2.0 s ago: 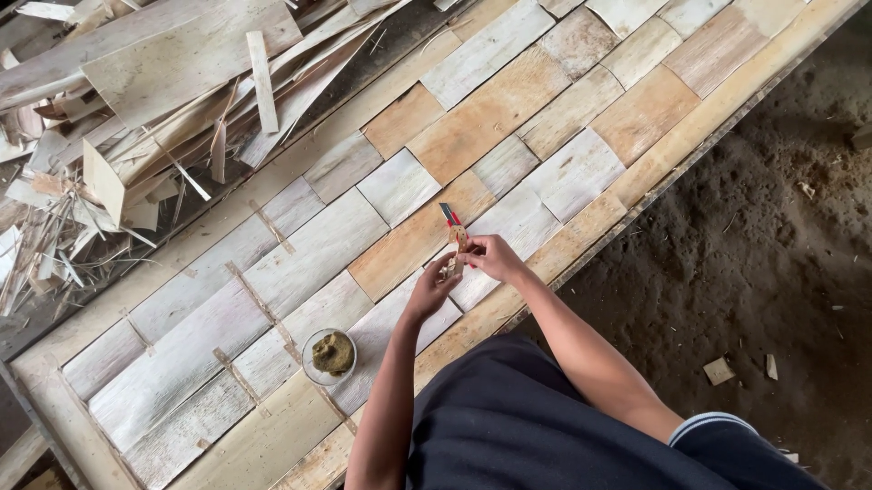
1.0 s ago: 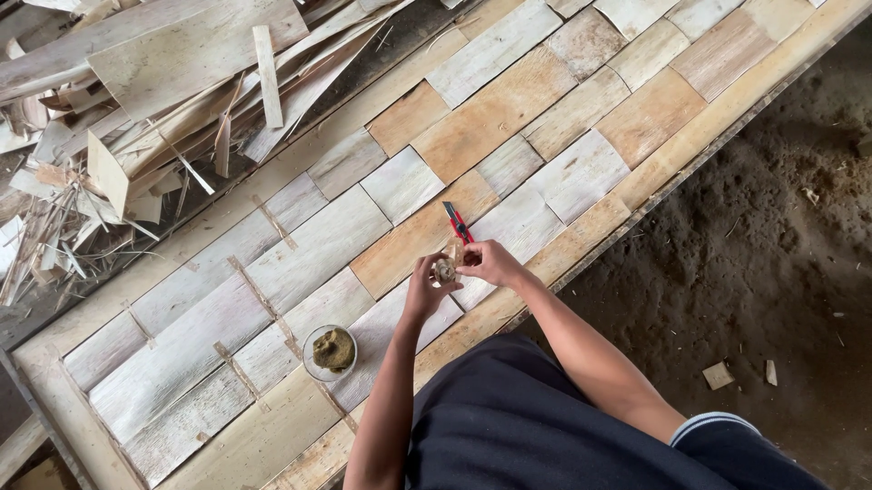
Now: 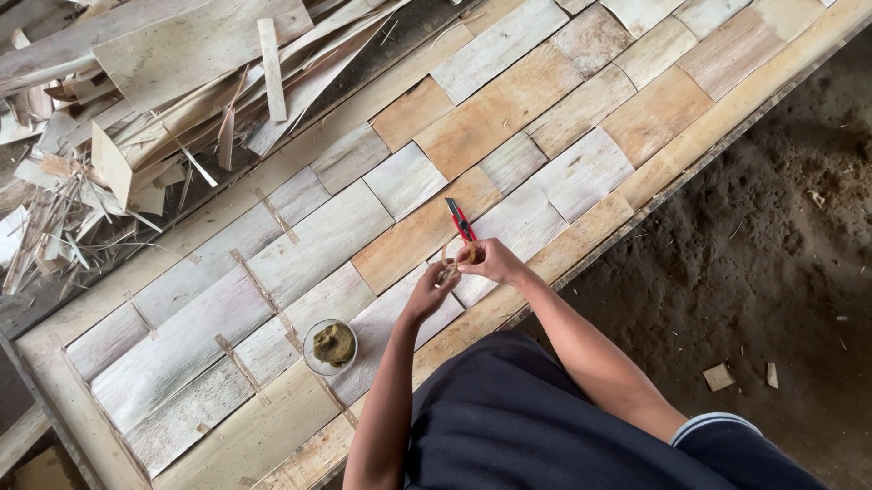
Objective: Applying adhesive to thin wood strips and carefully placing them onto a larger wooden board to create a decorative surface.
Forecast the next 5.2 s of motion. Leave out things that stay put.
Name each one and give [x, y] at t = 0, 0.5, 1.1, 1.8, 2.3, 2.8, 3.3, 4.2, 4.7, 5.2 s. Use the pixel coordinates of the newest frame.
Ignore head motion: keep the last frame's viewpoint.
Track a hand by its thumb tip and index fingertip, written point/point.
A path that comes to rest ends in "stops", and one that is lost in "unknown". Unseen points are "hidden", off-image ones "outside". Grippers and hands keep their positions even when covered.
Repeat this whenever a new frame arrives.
small roll of brown paper tape: [446, 274] [446, 272] hidden hidden [429, 295] [429, 307] [403, 311] [282, 388] stops
perforated brown tape strip: [469, 253] [468, 253] [469, 249] [467, 245] [454, 253] [446, 262] [457, 248] [370, 273] [369, 290] [369, 273]
left hand: [462, 276]/[456, 263] [456, 269]/[456, 267] [455, 264]/[453, 265] [447, 267]/[448, 263] [432, 279]/[442, 285] [429, 297]/[433, 302] [399, 305]/[410, 301] [294, 338]/[313, 329] [330, 254]/[351, 249] [328, 285]/[325, 278]
right hand: [458, 271]/[455, 260] [453, 273]/[451, 263] [454, 269]/[451, 258] [446, 268]/[446, 259] [429, 284]/[432, 274] [429, 297]/[433, 286] [431, 276]/[432, 268] [377, 285]/[378, 280] [389, 303]/[389, 297] [377, 287]/[382, 280]

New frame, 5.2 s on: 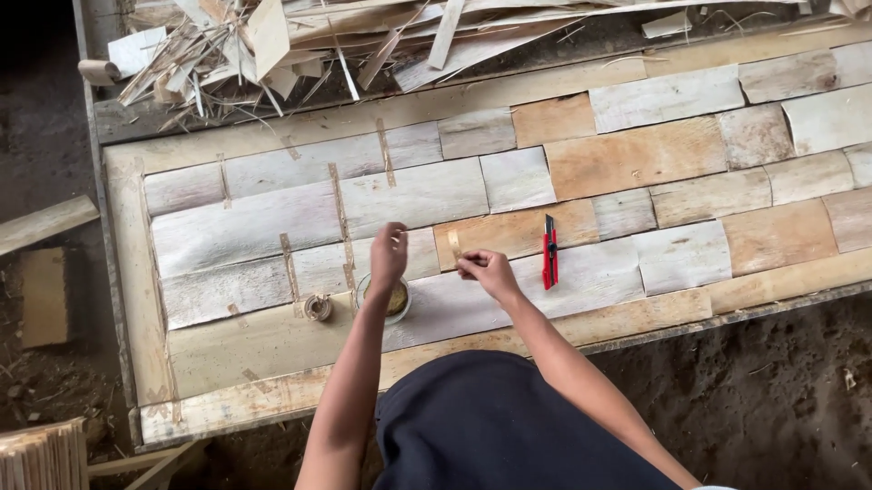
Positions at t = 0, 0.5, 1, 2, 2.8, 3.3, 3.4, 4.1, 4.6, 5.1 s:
perforated brown tape strip: [455, 245] [368, 266] [357, 296] [345, 296] [345, 292] [348, 290] [348, 290] [366, 296] [389, 302] [394, 306]
left hand: [406, 235]/[406, 228] [348, 304]/[348, 292] [366, 319]/[372, 305] [390, 332]/[378, 292] [393, 332]/[379, 287] [388, 331]/[379, 286] [388, 330]/[380, 287] [375, 338]/[377, 292] stops
right hand: [458, 261]/[462, 257] [375, 267]/[377, 262] [390, 297]/[388, 293] [388, 299]/[389, 309] [388, 302]/[387, 309] [394, 299]/[390, 307] [393, 299]/[392, 305] [397, 305]/[398, 305] [406, 306]/[410, 304] [408, 315]/[413, 312]

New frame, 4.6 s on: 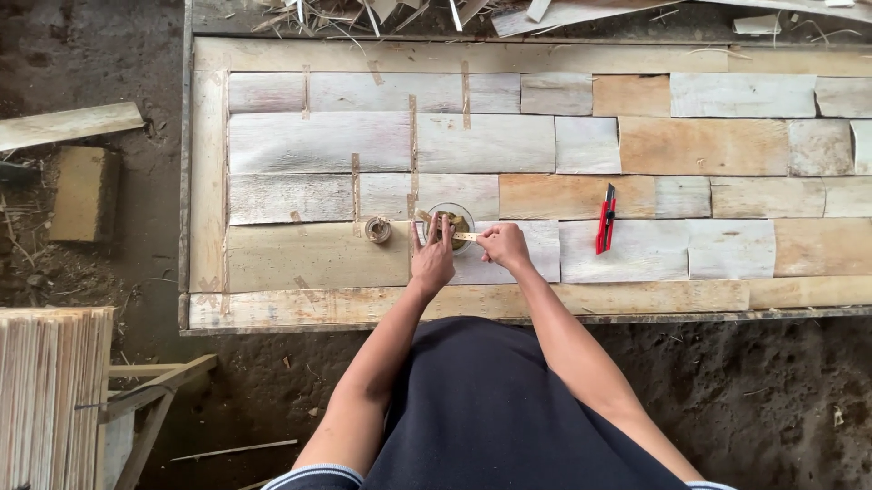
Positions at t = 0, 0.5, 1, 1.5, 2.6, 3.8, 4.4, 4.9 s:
perforated brown tape strip: [459, 235] [465, 239] [472, 239] [520, 224] [469, 261] [537, 215] [559, 185] [566, 187]
left hand: [439, 263]/[450, 224] [441, 264]/[451, 227] [440, 263]/[452, 225] [432, 249]/[443, 243] [465, 264]/[474, 243] [539, 211]/[525, 187] [525, 222]/[520, 185] [533, 224]/[533, 189]
right hand: [478, 240]/[479, 240] [483, 245]/[485, 245] [493, 246]/[495, 246] [527, 231]/[524, 232] [481, 263]/[479, 267] [544, 214]/[545, 209] [568, 183]/[569, 178] [574, 181]/[576, 176]

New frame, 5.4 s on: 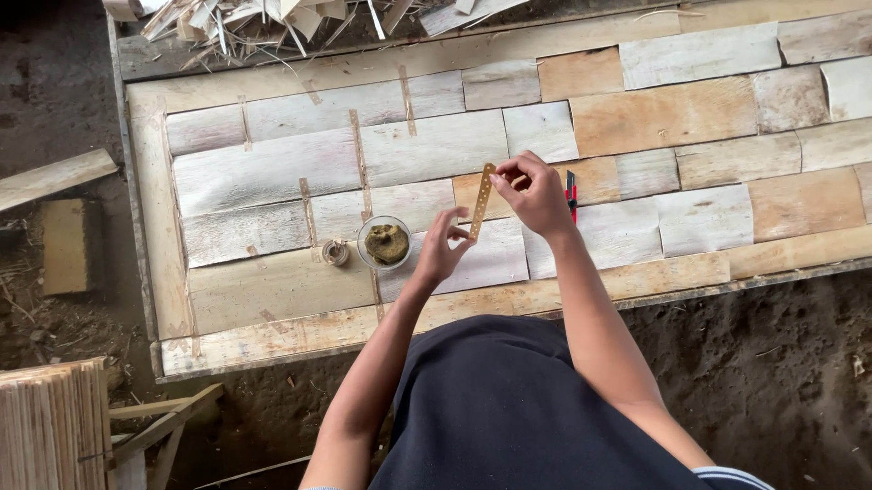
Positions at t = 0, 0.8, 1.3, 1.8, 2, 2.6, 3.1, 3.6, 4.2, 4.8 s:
perforated brown tape strip: [481, 203] [461, 212] [459, 205] stops
left hand: [473, 242]/[467, 210] [470, 250]/[449, 234] stops
right hand: [492, 178]/[494, 175] [456, 179]/[457, 180] [456, 176]/[457, 178] [452, 173]/[454, 173] [452, 173]/[455, 173] [450, 171]/[451, 170] [450, 171]/[453, 169] [451, 170]/[455, 168] [449, 168]/[453, 167] [451, 167]/[460, 167]

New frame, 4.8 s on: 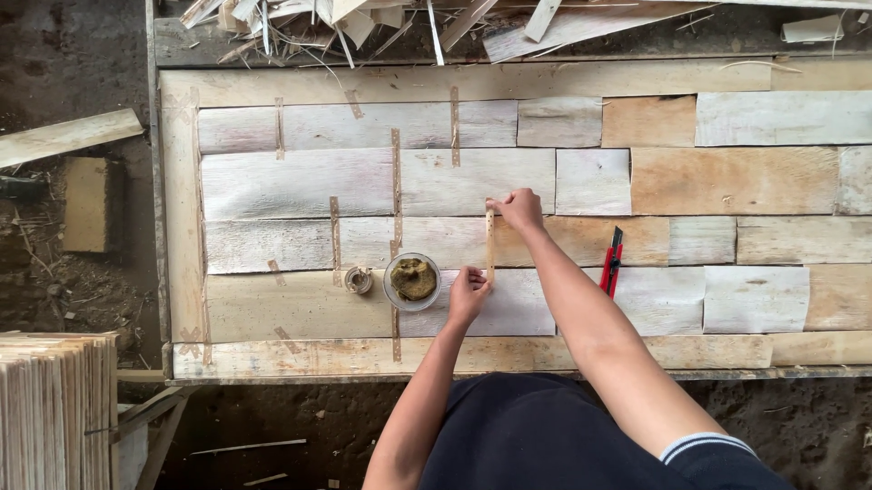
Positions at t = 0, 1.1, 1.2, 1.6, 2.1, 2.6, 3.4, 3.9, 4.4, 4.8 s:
left hand: [490, 283]/[480, 273] [477, 280]/[478, 273] [478, 281]/[479, 273] [478, 282]/[479, 274] [477, 282]/[480, 274] [484, 260]/[495, 249] [467, 224]/[487, 203] [470, 237]/[490, 219] [464, 246]/[490, 231] [460, 256]/[488, 245]
right hand: [490, 206]/[499, 208] [489, 286]/[492, 283] stops

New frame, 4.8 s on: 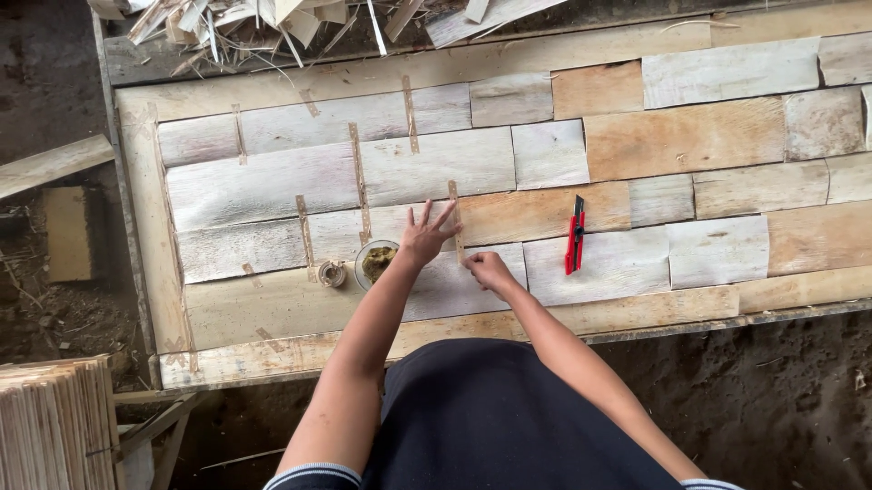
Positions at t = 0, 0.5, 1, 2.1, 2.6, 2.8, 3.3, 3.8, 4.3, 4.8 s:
left hand: [432, 242]/[458, 228] [438, 243]/[461, 227] [439, 247]/[460, 234] [443, 277]/[463, 259] [449, 287]/[462, 261] [451, 294]/[461, 264] [454, 292]/[462, 265] stops
right hand: [465, 262]/[465, 266] [465, 263]/[465, 266] [464, 263]/[464, 266] [464, 264]/[464, 269] [465, 277]/[468, 268] [480, 276]/[469, 261] [476, 277]/[455, 258] [476, 273]/[458, 254] [467, 259]/[454, 237] [465, 224]/[450, 203]

